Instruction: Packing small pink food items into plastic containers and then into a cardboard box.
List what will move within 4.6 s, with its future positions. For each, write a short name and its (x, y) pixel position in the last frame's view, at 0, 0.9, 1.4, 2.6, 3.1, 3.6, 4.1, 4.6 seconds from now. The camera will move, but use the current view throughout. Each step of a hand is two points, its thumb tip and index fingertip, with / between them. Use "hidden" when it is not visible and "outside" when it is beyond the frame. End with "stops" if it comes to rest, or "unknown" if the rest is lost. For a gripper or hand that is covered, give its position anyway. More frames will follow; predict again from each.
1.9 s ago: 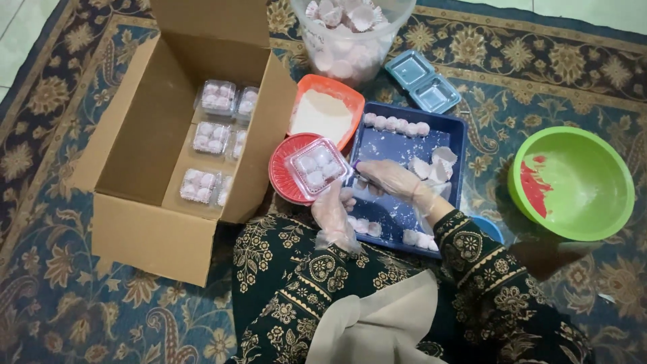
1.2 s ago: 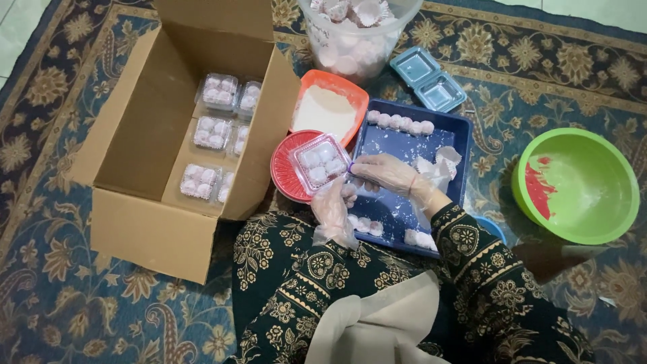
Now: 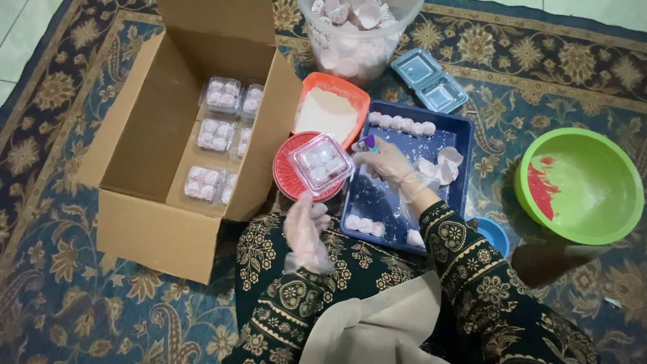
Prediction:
clear plastic container filled with pink sweets: (321, 164) (326, 167) (326, 168) (318, 172) (313, 173) (270, 149) (222, 118) (248, 139)
small purple stapler: (366, 145) (360, 197) (351, 195) (376, 159) (352, 157) (329, 154) (400, 171) (419, 164)
left hand: (308, 193)/(310, 193) (336, 190)/(337, 194) (337, 191)/(338, 199) (314, 197)/(316, 198) (294, 183)/(298, 189) (262, 136)/(257, 117) (217, 114)/(211, 105) (259, 135)/(248, 126)
right hand: (352, 162)/(359, 151) (353, 185)/(352, 197) (344, 183)/(344, 196) (353, 168)/(359, 169) (342, 173)/(347, 173) (304, 168)/(305, 163) (379, 179)/(378, 173) (393, 170)/(391, 164)

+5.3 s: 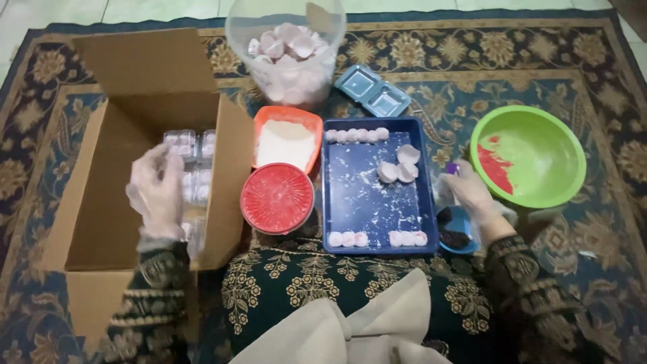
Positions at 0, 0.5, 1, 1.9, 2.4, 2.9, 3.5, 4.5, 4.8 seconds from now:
small purple stapler: (450, 170) (431, 170) (449, 205) hidden hidden hidden hidden hidden hidden
left hand: (180, 155)/(172, 149) (336, 232)/(341, 225) (321, 251)/(323, 244) (352, 196)/(352, 194) (349, 175)/(350, 175) (344, 176)/(347, 177) (343, 174)/(346, 174) (340, 171)/(344, 172) (339, 170)/(343, 172)
right hand: (439, 177)/(448, 168) (430, 179)/(435, 163) (462, 219)/(464, 187) (396, 118)/(394, 115) (370, 105)/(373, 103) (368, 108)/(371, 107) (370, 107)/(372, 108) (347, 96)/(353, 95) (347, 96)/(351, 95)

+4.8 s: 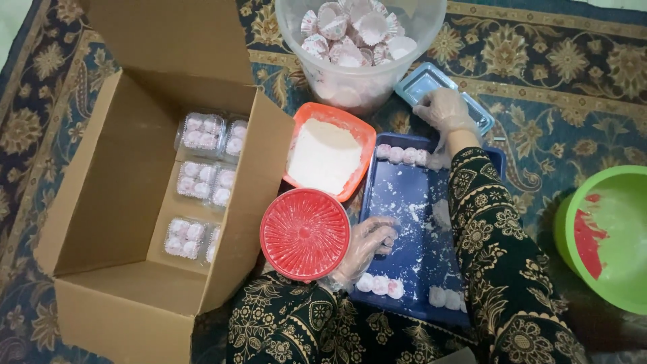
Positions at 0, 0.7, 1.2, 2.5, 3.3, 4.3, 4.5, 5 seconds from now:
stack of bluish clamshell containers: (444, 97) (446, 100) (444, 102) (447, 100) (448, 99) (446, 95) (438, 109) (438, 109)
clear hinged plastic container: hidden hidden hidden hidden hidden (486, 89) (485, 75) (475, 159)
left hand: (392, 223)/(394, 220) (389, 224)/(393, 221) (390, 225)/(393, 220) (390, 226)/(396, 222) (390, 227)/(396, 222) (392, 228)/(396, 223) (391, 229)/(395, 224) (416, 268)/(410, 243)
right hand: (417, 108)/(422, 106) (430, 100)/(433, 106) (439, 97)/(436, 100) (416, 105)/(425, 103) (426, 104)/(429, 105) (472, 98)/(468, 105) (468, 97)/(460, 99) (492, 157)/(489, 165)

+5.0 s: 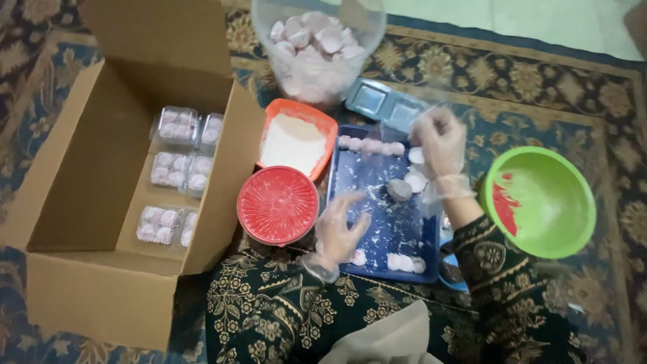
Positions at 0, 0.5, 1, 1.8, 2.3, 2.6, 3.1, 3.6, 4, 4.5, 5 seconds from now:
clear hinged plastic container: (406, 121) (411, 230) (417, 290) (275, 196) (253, 191) (255, 192) (271, 188) stops
white paper cup: hidden hidden hidden (409, 207) (397, 191) (390, 204) (370, 233) (368, 228) (372, 221) (374, 225) (381, 225)
left hand: (370, 213)/(364, 195) (393, 241)/(397, 207) (403, 268)/(412, 256) (301, 235)/(288, 206) (253, 212)/(239, 198) (248, 211)/(233, 201) (257, 224)/(225, 202) (265, 221)/(244, 202) (261, 226)/(246, 209) stops
right hand: (417, 118)/(416, 125) (401, 259)/(398, 241) (460, 286)/(474, 271) (373, 262)/(368, 252) (395, 195)/(398, 192) (384, 213)/(389, 213) (371, 229)/(374, 231) (374, 227)/(378, 226) (382, 226)/(383, 223) (384, 226)/(387, 225) (404, 197)/(405, 197)

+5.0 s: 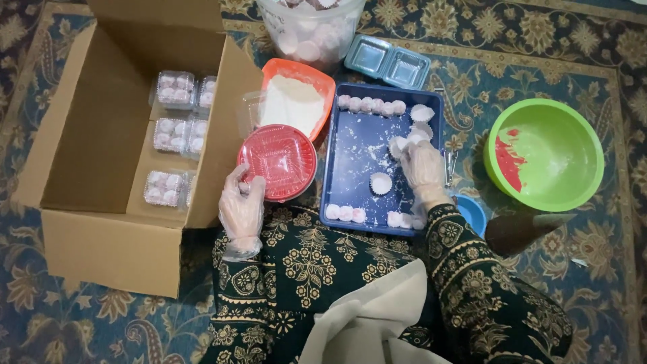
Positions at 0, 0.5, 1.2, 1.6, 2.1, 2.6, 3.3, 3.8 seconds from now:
white paper cup: (398, 148) (360, 167) (360, 167) (360, 167) (352, 167) (323, 139) (272, 165) (272, 165)
white paper cup: (417, 140) (392, 133) (400, 146) stops
pink mochi ball: (398, 107) (398, 107) (398, 110) (367, 151) (346, 145) (320, 137) (270, 161) (270, 161)
left hand: (262, 179)/(249, 167) (262, 176)/(250, 167) (259, 172)/(253, 172) (257, 172)/(255, 175) (257, 178)/(260, 185) (259, 180)/(263, 188) (259, 182)/(259, 189) (345, 185)/(343, 183)
right hand: (404, 156)/(406, 157) (382, 143)/(384, 137) (400, 108)/(408, 112) (365, 159)/(375, 156) (359, 188)/(349, 158) (319, 152)/(316, 130) (280, 167)/(281, 146) (401, 198)/(405, 190)

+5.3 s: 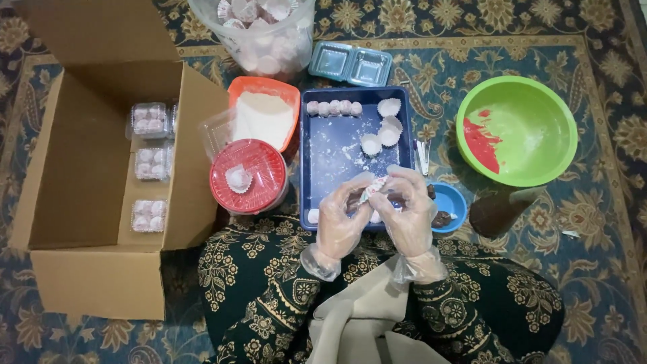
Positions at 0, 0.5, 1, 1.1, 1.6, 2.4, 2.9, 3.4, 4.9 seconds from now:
white paper cup: (372, 189) (376, 188) (372, 192) (364, 192) (339, 175) (339, 171) (345, 173) (341, 168) (338, 181)
white patterned paper cup: (377, 187) (379, 187) (376, 197) (375, 197) (370, 179) (362, 166) stops
pink mochi ball: (356, 108) (356, 108) (356, 108) (356, 108) (356, 108) (357, 109) (357, 116) (346, 135) (337, 179)
left hand: (374, 199)/(372, 179) (380, 202)/(373, 184) (369, 193)/(368, 184) (367, 190)/(368, 182) (332, 172)/(332, 177) (334, 169)/(329, 170) (338, 168)/(333, 168) (334, 173)/(330, 159) (319, 165)/(341, 165)
right hand: (369, 195)/(380, 192) (374, 193)/(385, 190) (380, 195)/(383, 197) (378, 195)/(382, 195) (366, 175)/(371, 179) (361, 118)/(361, 104) (359, 113)/(363, 109) (337, 139)/(345, 130) (359, 163)/(361, 162)

